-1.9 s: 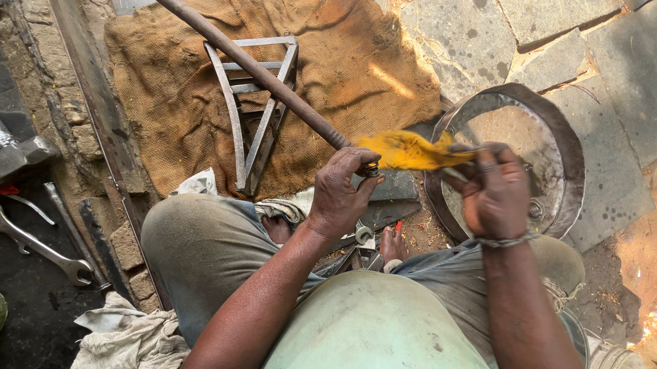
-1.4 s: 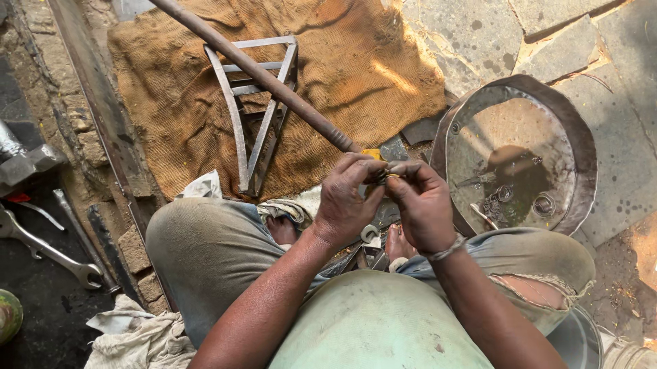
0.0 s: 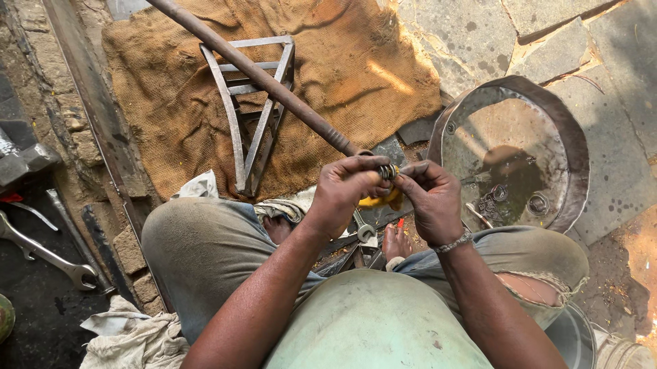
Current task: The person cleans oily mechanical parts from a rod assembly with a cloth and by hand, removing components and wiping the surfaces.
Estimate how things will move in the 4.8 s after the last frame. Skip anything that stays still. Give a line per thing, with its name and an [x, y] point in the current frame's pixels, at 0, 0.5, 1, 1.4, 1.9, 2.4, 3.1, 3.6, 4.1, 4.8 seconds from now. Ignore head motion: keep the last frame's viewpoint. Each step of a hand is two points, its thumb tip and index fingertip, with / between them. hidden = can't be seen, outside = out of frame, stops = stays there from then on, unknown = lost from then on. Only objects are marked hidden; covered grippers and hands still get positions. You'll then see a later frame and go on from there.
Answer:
yellow cloth rag: [382, 199] [375, 208] [401, 212] [380, 230] [386, 232] [393, 208] [406, 206] [389, 224] [389, 238] [396, 228]
small metal coil spring: [387, 172] [391, 178] [392, 187] [392, 188] [395, 184] [396, 188] [391, 196] [392, 188] [398, 196] [389, 197]
left hand: [376, 177]/[386, 163] [382, 175]/[386, 169] [387, 187]/[391, 178] [382, 177]/[389, 164] [390, 190]/[391, 179] [389, 194]/[400, 178] [390, 187]/[389, 195] [385, 181]/[387, 184] [395, 203]/[401, 189] [381, 192]/[380, 190]
right hand: [397, 178]/[400, 172] [398, 183]/[399, 175] [400, 191]/[403, 187] [398, 190]/[399, 184] [403, 188]/[407, 189] [406, 195]/[403, 183] [398, 202]/[402, 195] [403, 199]/[402, 190] [411, 200]/[407, 192] [390, 209]/[388, 196]

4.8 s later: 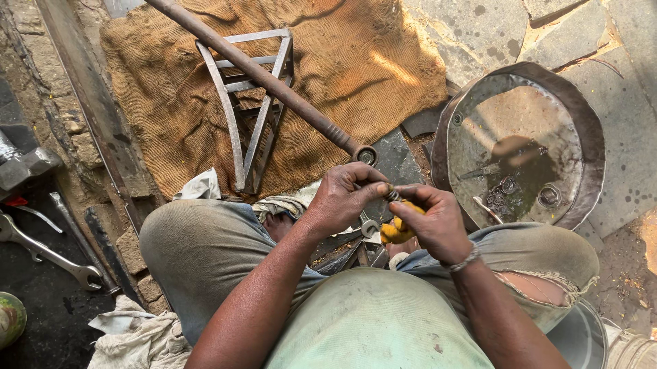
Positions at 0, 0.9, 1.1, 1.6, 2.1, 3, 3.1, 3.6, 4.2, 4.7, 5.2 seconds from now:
yellow cloth rag: [398, 225] [381, 196] [376, 198] [386, 223] [385, 190] [418, 191] [430, 163] [386, 193] [421, 169] [411, 169] [407, 193]
small metal coil spring: [391, 194] [387, 197] [381, 198] [392, 194] [383, 188] [381, 176] [364, 159] [375, 167] [390, 177] [400, 187] [377, 166]
left hand: [383, 190]/[382, 187] [343, 146]/[344, 152] [330, 138]/[330, 144] [384, 195]/[388, 181] [368, 174]/[364, 169] [383, 184]/[383, 174] [362, 163]/[359, 150] [378, 178]/[379, 168] [387, 189]/[391, 161] [390, 196]/[389, 168] [367, 163]/[374, 156]
right hand: [392, 206]/[390, 193] [387, 211]/[388, 194] [383, 211]/[381, 196] [398, 191]/[387, 198] [378, 200]/[386, 186] [425, 183]/[423, 171] [463, 164]/[464, 150] [400, 194]/[398, 168] [439, 160]/[432, 147] [418, 156]/[415, 149] [392, 193]/[394, 163]

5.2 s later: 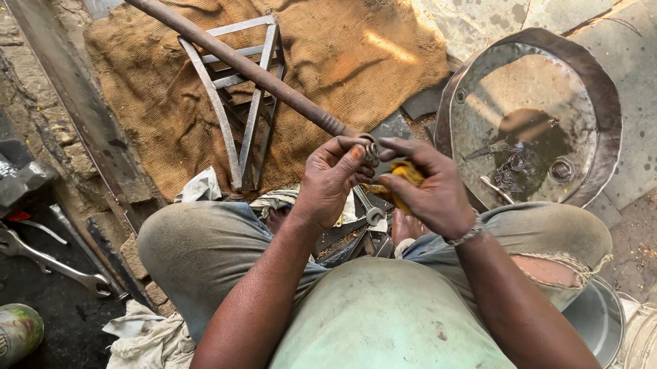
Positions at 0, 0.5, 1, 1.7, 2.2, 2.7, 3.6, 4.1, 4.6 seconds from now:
yellow cloth rag: [402, 177] [401, 182] [403, 161] [389, 157] [388, 155] [386, 153] [381, 158] [401, 164] [403, 168]
small metal coil spring: [370, 153] [374, 160] [322, 156] [348, 156] hidden hidden hidden hidden [314, 156]
round metal bearing cup: [365, 143] [365, 143] [365, 143] [365, 143] [365, 143] [365, 143] [365, 151] [401, 131] [400, 132]
left hand: [358, 150]/[365, 143] [373, 161]/[372, 147] [320, 132]/[322, 142] [323, 120]/[361, 141] [344, 120]/[359, 135] [350, 124]/[365, 142] [349, 125]/[351, 149] [341, 127]/[347, 148] [296, 145]/[314, 151]
right hand: [386, 179]/[386, 148] [385, 174]/[383, 150] [393, 140]/[392, 129] [377, 158]/[376, 131] [369, 162]/[377, 128] [362, 160]/[373, 128] [365, 162]/[374, 138] [422, 121]/[394, 128] [422, 121]/[392, 131]

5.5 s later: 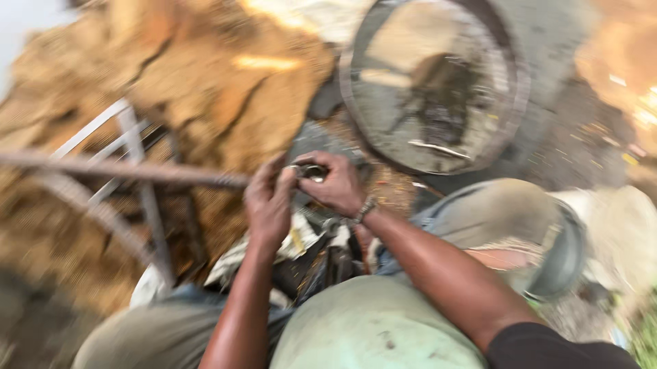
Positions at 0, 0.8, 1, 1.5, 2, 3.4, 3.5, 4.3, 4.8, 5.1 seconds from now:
yellow cloth rag: hidden [344, 137] [306, 157] [291, 203] [268, 199] [259, 195] [262, 200] [250, 198] [271, 210] [245, 210]
round metal bearing cup: [311, 171] [305, 138] [304, 131] [265, 194] [263, 188] hidden hidden [282, 184] [275, 206] [278, 196]
left hand: [289, 170]/[282, 154] [305, 174]/[299, 159] [278, 164]/[273, 151] [216, 199]/[249, 178] [190, 207]/[243, 172] [246, 195]/[244, 187] [246, 198]/[244, 191] [220, 194]/[229, 195] [252, 198]/[250, 198] [221, 218]/[221, 211]
right hand: [301, 177]/[299, 162] [361, 110]/[356, 111] [308, 133]/[298, 114] [284, 209]/[281, 168] [277, 184]/[260, 166] [256, 216]/[245, 174] [258, 215]/[248, 180] [275, 195]/[267, 184] [267, 217]/[260, 217] [266, 207]/[256, 197]

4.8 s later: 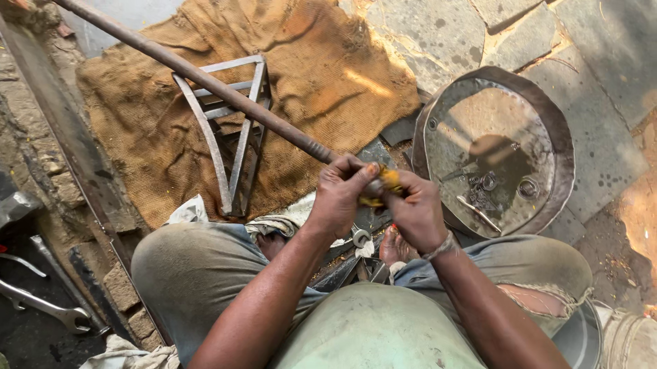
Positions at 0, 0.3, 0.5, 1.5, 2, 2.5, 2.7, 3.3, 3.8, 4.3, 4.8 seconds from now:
yellow cloth rag: [384, 184] [376, 171] [394, 177] [375, 165] [392, 178] [378, 173] [375, 180] [379, 170] stops
round metal bearing cup: [374, 188] [392, 177] [394, 175] [406, 166] [396, 173] [383, 182] [384, 177] [395, 171] [393, 182] [386, 182] [385, 181]
left hand: [375, 167]/[370, 168] [361, 166]/[364, 161] [392, 181]/[386, 175] [346, 148]/[350, 145] [376, 168]/[377, 161] [364, 168]/[370, 170] [359, 166]/[367, 167] [366, 170]/[373, 160] [372, 174]/[370, 162] [366, 168]/[366, 156] [370, 170]/[364, 156]
right hand: [378, 188]/[371, 186] [390, 177]/[381, 168] [392, 181]/[385, 174] [409, 170]/[400, 166] [391, 179]/[394, 171] [395, 180]/[391, 166] [387, 175]/[386, 164] [396, 183]/[399, 156] [383, 195]/[401, 160] [419, 176]/[414, 170] [391, 201]/[397, 169]

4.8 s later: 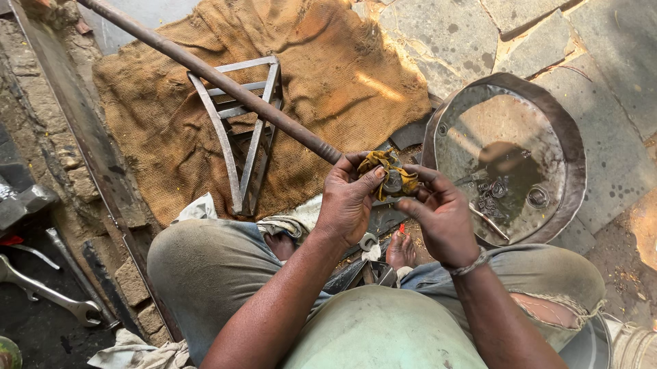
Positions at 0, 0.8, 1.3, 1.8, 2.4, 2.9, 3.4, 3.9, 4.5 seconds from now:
yellow cloth rag: [386, 168] [378, 173] [371, 169] [364, 171] [378, 175] [366, 170] [362, 170] [378, 176] [377, 173]
round metal bearing cup: [392, 181] [390, 183] [390, 178] [380, 179] [392, 179] [379, 189] [387, 185] stops
left hand: [378, 170]/[372, 156] [376, 172]/[368, 155] [373, 168]/[363, 156] [363, 167]/[355, 157] [371, 167]/[365, 156] [372, 164]/[363, 157] [366, 164]/[358, 163] [372, 169]/[366, 163] [379, 174]/[371, 161]
right hand: [399, 201]/[405, 169] [393, 200]/[396, 178] [402, 191]/[400, 180] [387, 192]/[384, 171] [418, 187]/[419, 172] [382, 200]/[380, 181] [380, 171]/[379, 182] [404, 164]/[394, 175] [396, 182]/[397, 176]

